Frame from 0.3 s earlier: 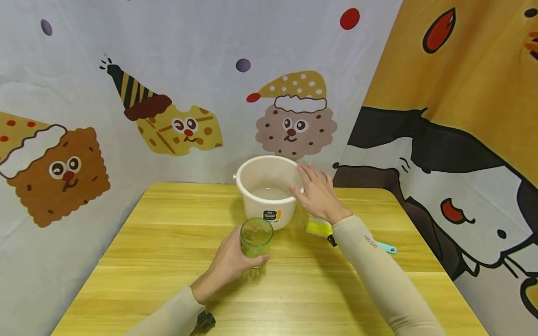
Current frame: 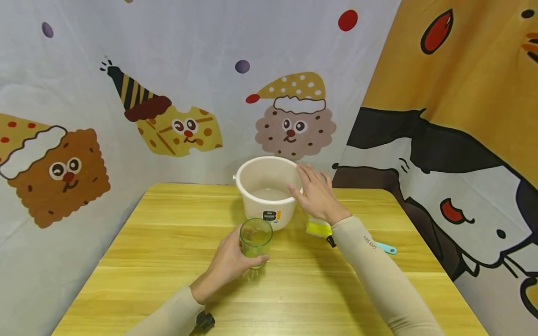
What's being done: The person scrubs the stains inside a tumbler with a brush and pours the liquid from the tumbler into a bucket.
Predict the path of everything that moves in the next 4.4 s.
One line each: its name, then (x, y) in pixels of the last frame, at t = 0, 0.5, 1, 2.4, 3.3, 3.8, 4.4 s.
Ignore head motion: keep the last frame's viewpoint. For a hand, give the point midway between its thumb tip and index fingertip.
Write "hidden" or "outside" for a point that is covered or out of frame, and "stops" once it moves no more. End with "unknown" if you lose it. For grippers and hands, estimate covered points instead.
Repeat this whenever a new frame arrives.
translucent green tumbler: (256, 243) (253, 238) (248, 230) (232, 193) (236, 174) (240, 169) (244, 164)
left hand: (263, 242) (262, 236) (254, 224) (234, 189) (237, 169) (243, 165) (247, 161)

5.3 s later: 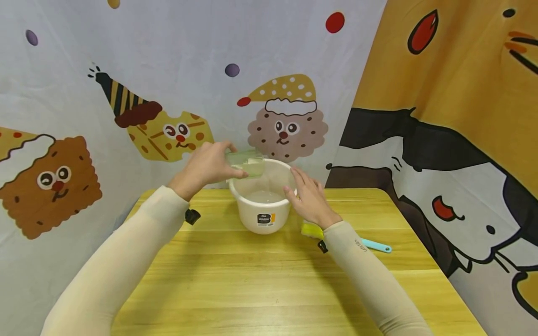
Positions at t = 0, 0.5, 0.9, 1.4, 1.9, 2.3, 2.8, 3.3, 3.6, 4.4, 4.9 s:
translucent green tumbler: (241, 164) (241, 164) (242, 165) (242, 165) (240, 166) (239, 169) (239, 168) (238, 170) (235, 175) (227, 198) (227, 212)
left hand: (241, 163) (242, 163) (243, 164) (244, 165) (242, 167) (241, 168) (239, 168) (239, 170) (236, 176) (228, 202) (230, 216)

